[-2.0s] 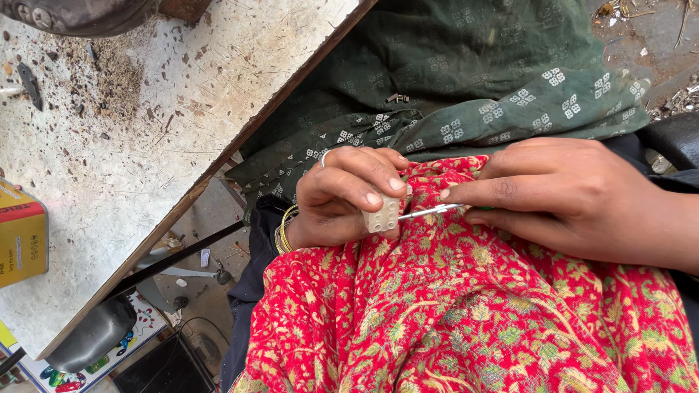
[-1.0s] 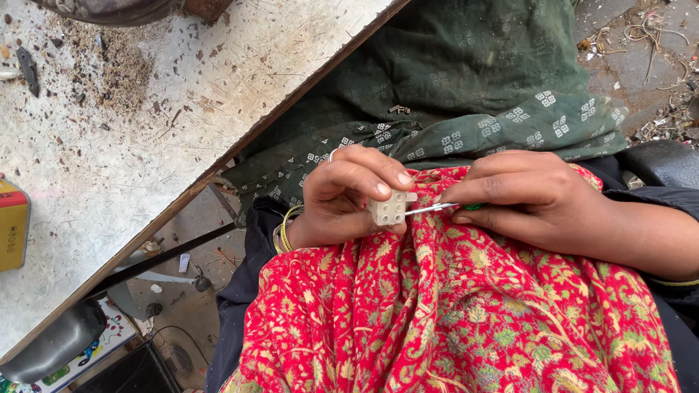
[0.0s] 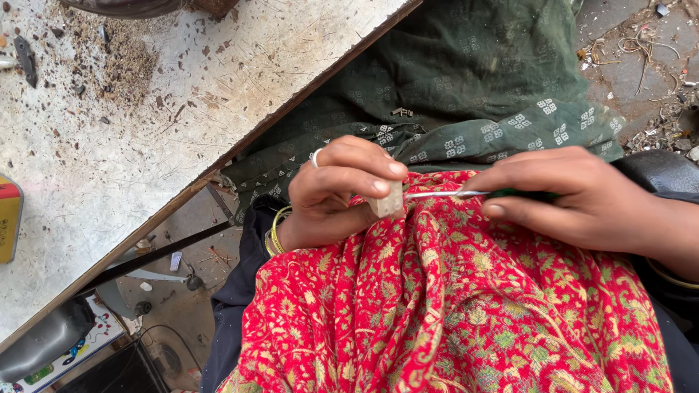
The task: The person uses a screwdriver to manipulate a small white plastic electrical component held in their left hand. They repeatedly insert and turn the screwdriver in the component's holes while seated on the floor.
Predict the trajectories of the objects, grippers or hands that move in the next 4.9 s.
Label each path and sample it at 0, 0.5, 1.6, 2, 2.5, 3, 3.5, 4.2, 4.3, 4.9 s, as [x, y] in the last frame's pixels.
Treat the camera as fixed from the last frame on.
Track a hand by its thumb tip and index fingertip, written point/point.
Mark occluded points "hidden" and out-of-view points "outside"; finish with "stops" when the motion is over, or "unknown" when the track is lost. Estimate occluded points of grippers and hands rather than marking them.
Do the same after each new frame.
green-handled screwdriver: [481, 193] [482, 200] [495, 206] [493, 199] [486, 202] [515, 203] [493, 207] [514, 206] [513, 204] [466, 182]
small white plastic electrical component: [387, 200] [395, 195] [404, 202] hidden hidden hidden hidden hidden hidden hidden
left hand: [395, 212]/[384, 188] [405, 198]/[400, 180] [412, 217]/[420, 184] [408, 223]/[420, 198] [402, 230]/[411, 207] [401, 221]/[434, 205] [401, 224]/[421, 207] [405, 229]/[429, 209] [405, 227]/[426, 208] [405, 196]/[409, 175]
right hand: [496, 212]/[477, 192] [500, 222]/[478, 197] [515, 220]/[485, 205] [509, 220]/[483, 194] [505, 216]/[478, 186] [510, 216]/[488, 194] [521, 229]/[494, 204] [519, 224]/[495, 208] [511, 221]/[486, 208] [501, 210]/[466, 177]

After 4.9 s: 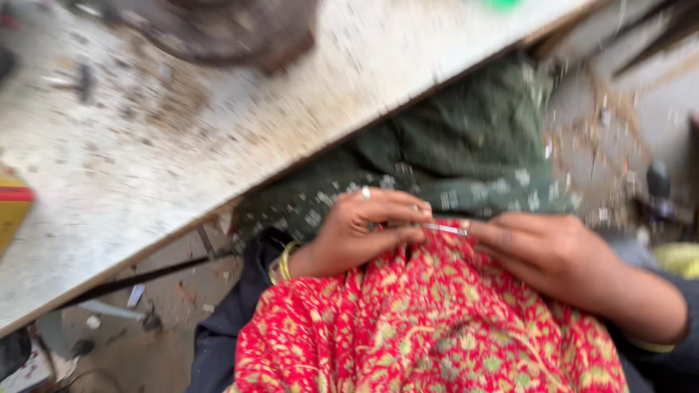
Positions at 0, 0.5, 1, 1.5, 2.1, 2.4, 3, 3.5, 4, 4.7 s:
green-handled screwdriver: [466, 231] [467, 226] [468, 217] [475, 225] [466, 220] [487, 226] [493, 226] [494, 228] [491, 253] [492, 265]
small white plastic electrical component: hidden [400, 215] [400, 209] [407, 221] [406, 219] [408, 223] [406, 229] [405, 233] [396, 243] [418, 251]
left hand: [418, 236]/[424, 218] [412, 228]/[420, 210] [414, 221]/[424, 197] [421, 235]/[428, 207] [418, 232]/[427, 207] [417, 233]/[425, 209] [411, 239]/[420, 216] [407, 243]/[420, 221] [402, 265]/[413, 233] [422, 265]/[429, 241]
right hand: [494, 259]/[468, 227] [494, 250]/[477, 219] [494, 231]/[466, 198] [504, 243]/[486, 221] [490, 241]/[471, 213] [497, 242]/[482, 225] [502, 239]/[486, 226] [504, 238]/[491, 231] [507, 265]/[483, 254] [507, 266]/[480, 268]

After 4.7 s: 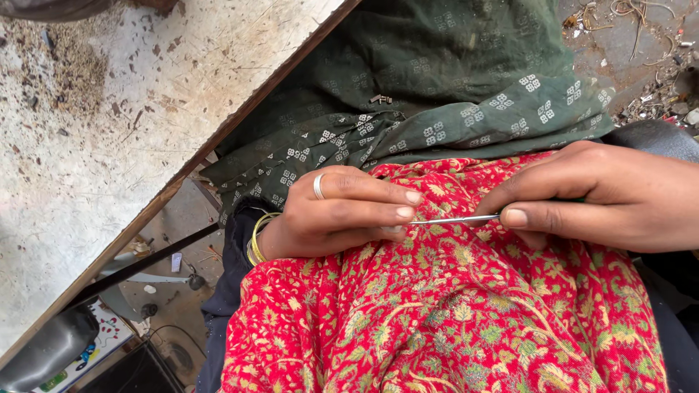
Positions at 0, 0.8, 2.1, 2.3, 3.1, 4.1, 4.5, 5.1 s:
green-handled screwdriver: [496, 217] [479, 203] [476, 184] [477, 184] [495, 137] [469, 192] [473, 192] [468, 179]
small white plastic electrical component: [393, 228] [385, 220] [374, 211] [372, 210] [348, 164] [357, 185] [369, 177] [383, 165]
left hand: [402, 242]/[403, 216] [390, 236]/[401, 206] [370, 219]/[383, 202] [373, 224]/[381, 204] [359, 180]/[354, 137] [354, 217]/[373, 173] [371, 208]/[384, 168] [394, 186]/[393, 143]
right hand: [514, 219]/[483, 220] [515, 220]/[478, 193] [495, 200]/[475, 179] [494, 199]/[472, 174] [507, 168]/[475, 130] [520, 228]/[476, 173] [532, 234]/[486, 180] [531, 229]/[484, 174]

